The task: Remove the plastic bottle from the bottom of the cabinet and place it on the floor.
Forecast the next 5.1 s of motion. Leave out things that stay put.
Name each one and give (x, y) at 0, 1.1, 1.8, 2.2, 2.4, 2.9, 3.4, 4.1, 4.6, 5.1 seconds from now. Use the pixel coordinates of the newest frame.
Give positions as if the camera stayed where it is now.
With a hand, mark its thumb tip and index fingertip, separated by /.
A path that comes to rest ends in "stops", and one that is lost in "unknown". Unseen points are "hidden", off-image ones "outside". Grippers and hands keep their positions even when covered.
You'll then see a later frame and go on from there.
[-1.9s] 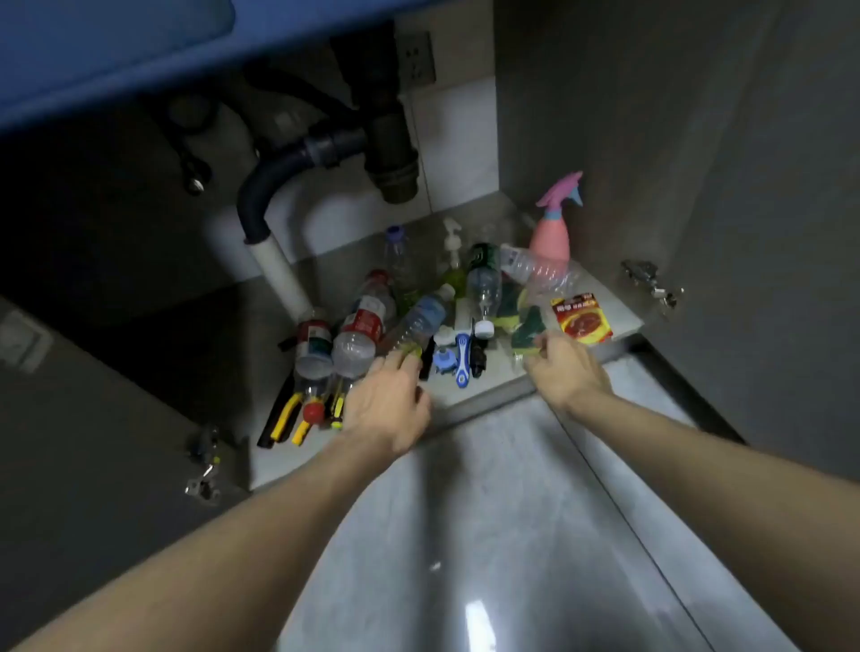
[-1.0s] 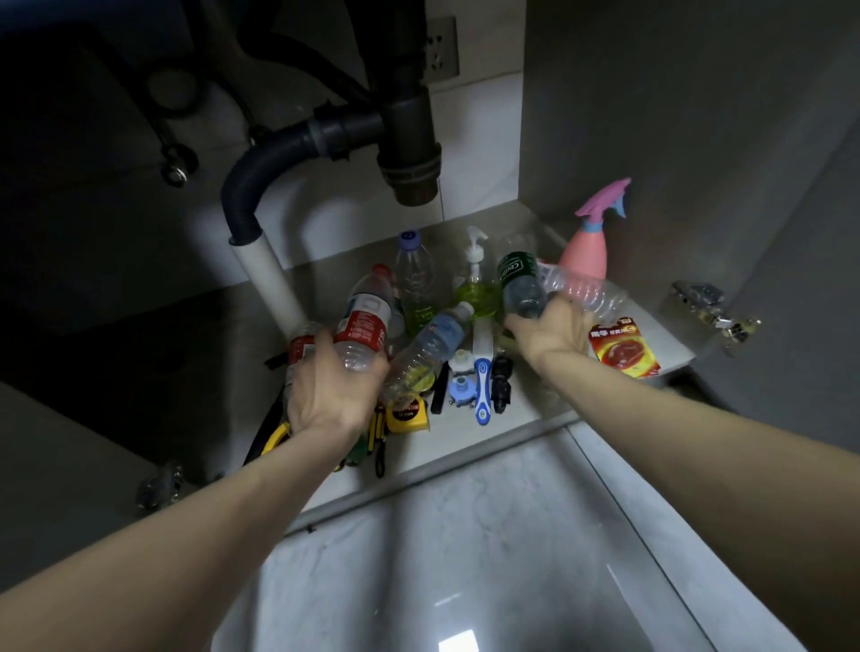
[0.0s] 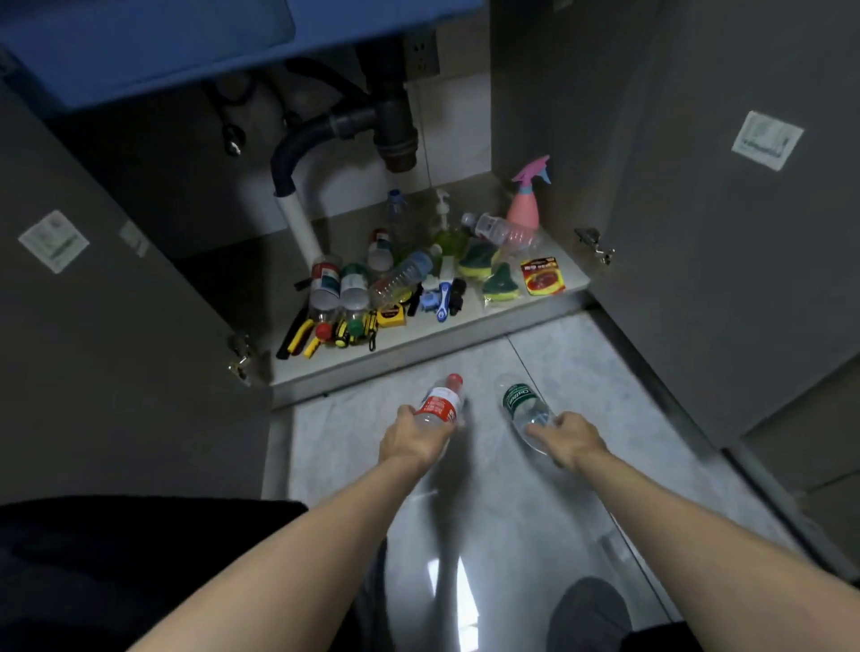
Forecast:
red-label bottle with red cap: (438, 407) (440, 429) (442, 439) stops
dark-green-label bottle with white cap: (525, 409) (476, 431) stops
red-label bottle with red cap: (324, 292) (324, 292) (324, 292) (330, 287) (325, 278) (399, 304) (404, 407) (410, 432) (411, 450) (411, 450)
blue-label bottle with white cap: (403, 277) (403, 277) (403, 277) (409, 268) (411, 264) (484, 328) (537, 439) (511, 440) stops
left hand: (456, 421)/(421, 414) (438, 439)/(430, 446) (331, 301)/(309, 286) (337, 306)/(311, 299) (321, 297)/(298, 285) (387, 323)/(374, 311) (404, 429)/(384, 414) (410, 456)/(401, 448) (353, 317)/(348, 315) (365, 295)/(338, 286)
right hand: (528, 423)/(548, 433) (477, 448)/(491, 443) (391, 275)/(404, 282) (374, 276)/(424, 270) (383, 274)/(424, 269) (471, 355)/(503, 325) (521, 463)/(542, 442) (504, 467)/(508, 454) (457, 330)/(468, 313) (495, 244)/(507, 223)

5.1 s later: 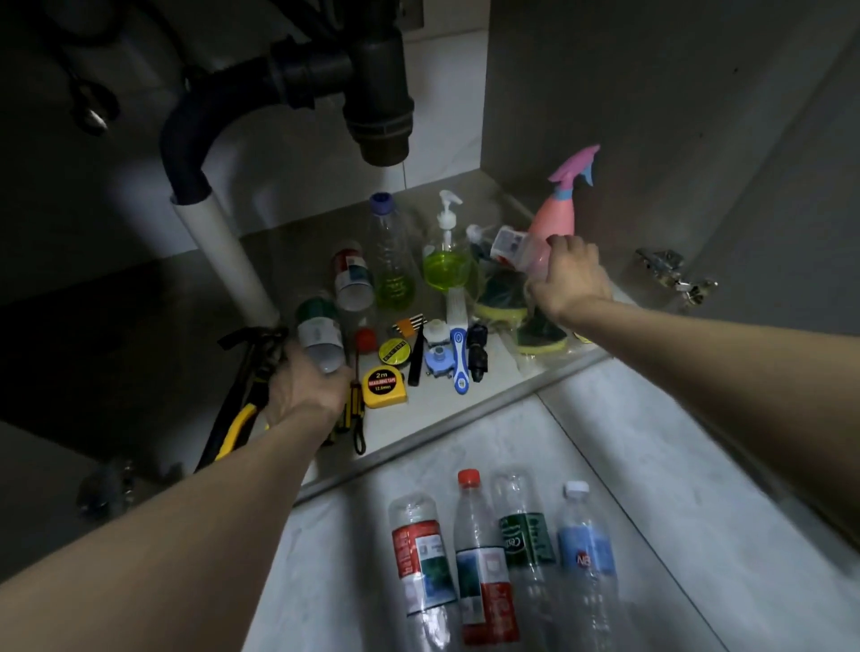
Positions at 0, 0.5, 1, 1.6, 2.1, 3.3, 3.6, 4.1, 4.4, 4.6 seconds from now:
green-and-white-label bottle with green cap: (320, 336) (320, 298) (607, 428) (617, 445) (609, 459) (591, 451) stops
white-label ribbed clear bottle: (517, 250) (558, 257) (683, 505) (632, 584) (641, 574) (653, 601) stops
red-label bottle with red cap: (353, 286) (353, 286) (353, 286) (353, 286) (353, 286) (348, 280) (344, 265) (534, 268) (588, 405) (602, 436)
purple-capped bottle of green liquid: (390, 253) (390, 253) (390, 253) (390, 253) (390, 253) (384, 252) (404, 225) (657, 333) (733, 403) (761, 448)
left hand: (344, 361)/(296, 348) (339, 338)/(290, 315) (586, 490)/(573, 409) (589, 485)/(604, 427) (582, 444)/(578, 420) (367, 320)/(322, 298) (341, 282)/(316, 265) (487, 321)/(479, 292) (552, 422)/(548, 395) (566, 452)/(562, 417)
right hand: (541, 276)/(555, 244) (588, 308)/(619, 268) (706, 598)/(747, 591) outside (678, 577)/(721, 576) (365, 246)/(379, 216) (386, 216)/(413, 189) (651, 304)/(678, 276) (725, 379)/(765, 346) (751, 426)/(798, 394)

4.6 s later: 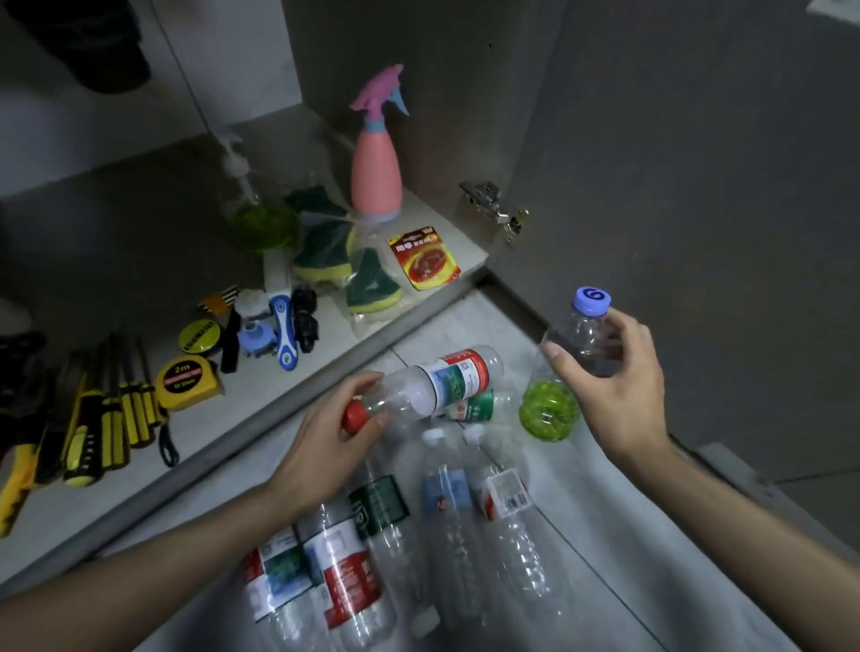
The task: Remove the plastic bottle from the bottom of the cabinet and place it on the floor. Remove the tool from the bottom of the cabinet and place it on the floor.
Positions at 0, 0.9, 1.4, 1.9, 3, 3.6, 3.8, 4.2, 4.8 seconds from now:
red-label bottle with red cap: (430, 386) (444, 435) stops
purple-capped bottle of green liquid: (567, 366) (489, 313) (474, 322) stops
pump bottle of green soap: (255, 211) (255, 211) (255, 211) (257, 202) (213, 193) (76, 636) (73, 626) (64, 636) (59, 641)
pink spray bottle: (376, 159) (376, 159) (376, 159) (375, 166) (374, 275) (173, 558) (165, 562) (162, 568) (169, 570)
left hand: (391, 413)/(388, 376) (376, 341)/(378, 342) (303, 231)/(294, 222) (271, 186)/(240, 170) (245, 178)/(175, 137) (80, 617)/outside (92, 617)/(23, 597) (79, 637)/(1, 651) outside
right hand: (552, 349)/(587, 310) (477, 311)/(500, 274) (446, 221)/(461, 192) (336, 115)/(376, 120) (309, 188)/(351, 209) (77, 537)/(114, 511) (80, 550)/(90, 533) (105, 567)/(106, 548) (6, 567)/(79, 503)

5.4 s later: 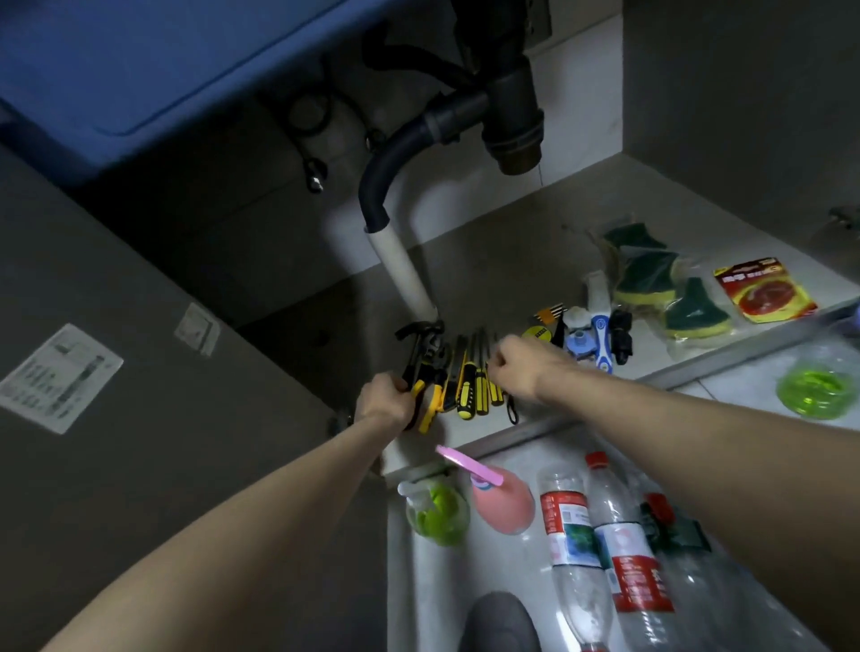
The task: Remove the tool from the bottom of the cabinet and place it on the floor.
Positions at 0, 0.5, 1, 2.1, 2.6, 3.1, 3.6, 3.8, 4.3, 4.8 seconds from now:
black-handled claw hammer: (411, 360) (413, 370) (413, 355) (563, 447) outside outside outside outside outside outside
yellow-handled pliers: (429, 390) (429, 390) (440, 389) (805, 543) outside outside outside outside outside outside
left hand: (400, 398)/(408, 390) (412, 398)/(402, 396) (411, 373)/(414, 382) (552, 499)/(569, 529) outside outside outside outside outside (472, 420)/(459, 424)
right hand: (497, 367)/(495, 375) (444, 376)/(454, 365) (455, 374)/(464, 368) (742, 461)/(664, 480) outside outside outside outside outside (556, 398)/(572, 405)

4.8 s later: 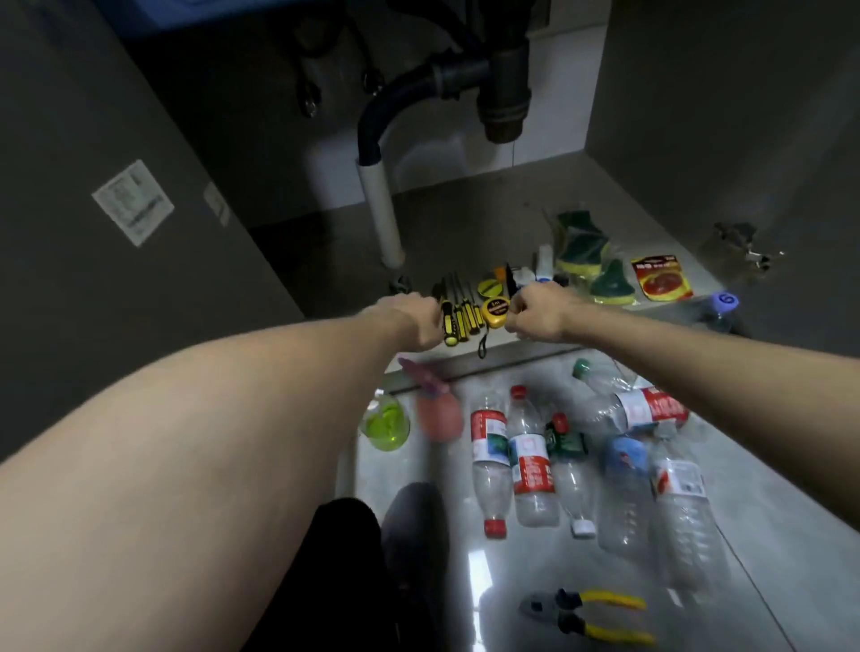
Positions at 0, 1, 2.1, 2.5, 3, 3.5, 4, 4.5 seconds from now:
black-handled adjustable wrench: (399, 285) (389, 299) (591, 466) (518, 603) (491, 589) (494, 575) (487, 589) (487, 589)
yellow utility knife: (426, 315) (414, 307) (730, 527) outside outside outside outside outside
left hand: (437, 332)/(425, 335) (385, 312)/(385, 315) (598, 497)/(580, 532) (528, 632)/outside (497, 622)/(480, 635) (485, 623)/(477, 603) (525, 523)/(516, 520) (448, 320)/(439, 322)
right hand: (505, 321)/(515, 330) (415, 315)/(433, 311) (729, 568)/(742, 580) outside outside outside (625, 560)/(627, 551) (533, 358)/(531, 365)

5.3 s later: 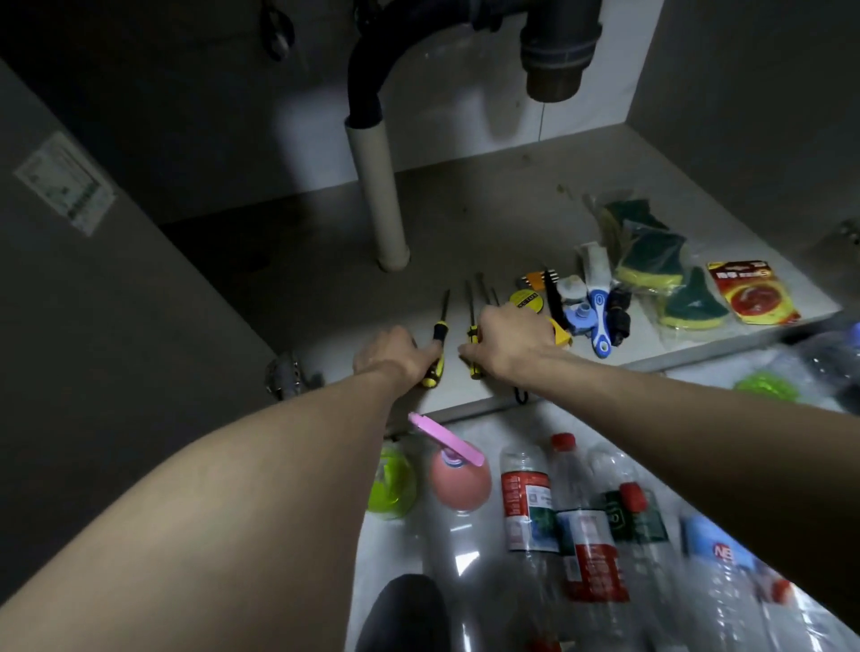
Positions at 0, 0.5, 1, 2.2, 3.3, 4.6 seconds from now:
thick black-and-yellow screwdriver: (435, 350) (431, 345) (595, 369) outside outside hidden
long thin yellow screwdriver: (474, 339) (515, 314) outside outside outside hidden
small yellow screwdriver: (500, 335) (500, 335) (500, 335) (500, 335) (500, 335) (468, 310)
left hand: (438, 338)/(413, 357) (444, 334)/(427, 348) (606, 354)/(633, 368) outside outside (471, 324)/(457, 330)
right hand: (461, 344)/(487, 341) (516, 343)/(545, 354) (855, 572)/outside outside outside (534, 308)/(539, 322)

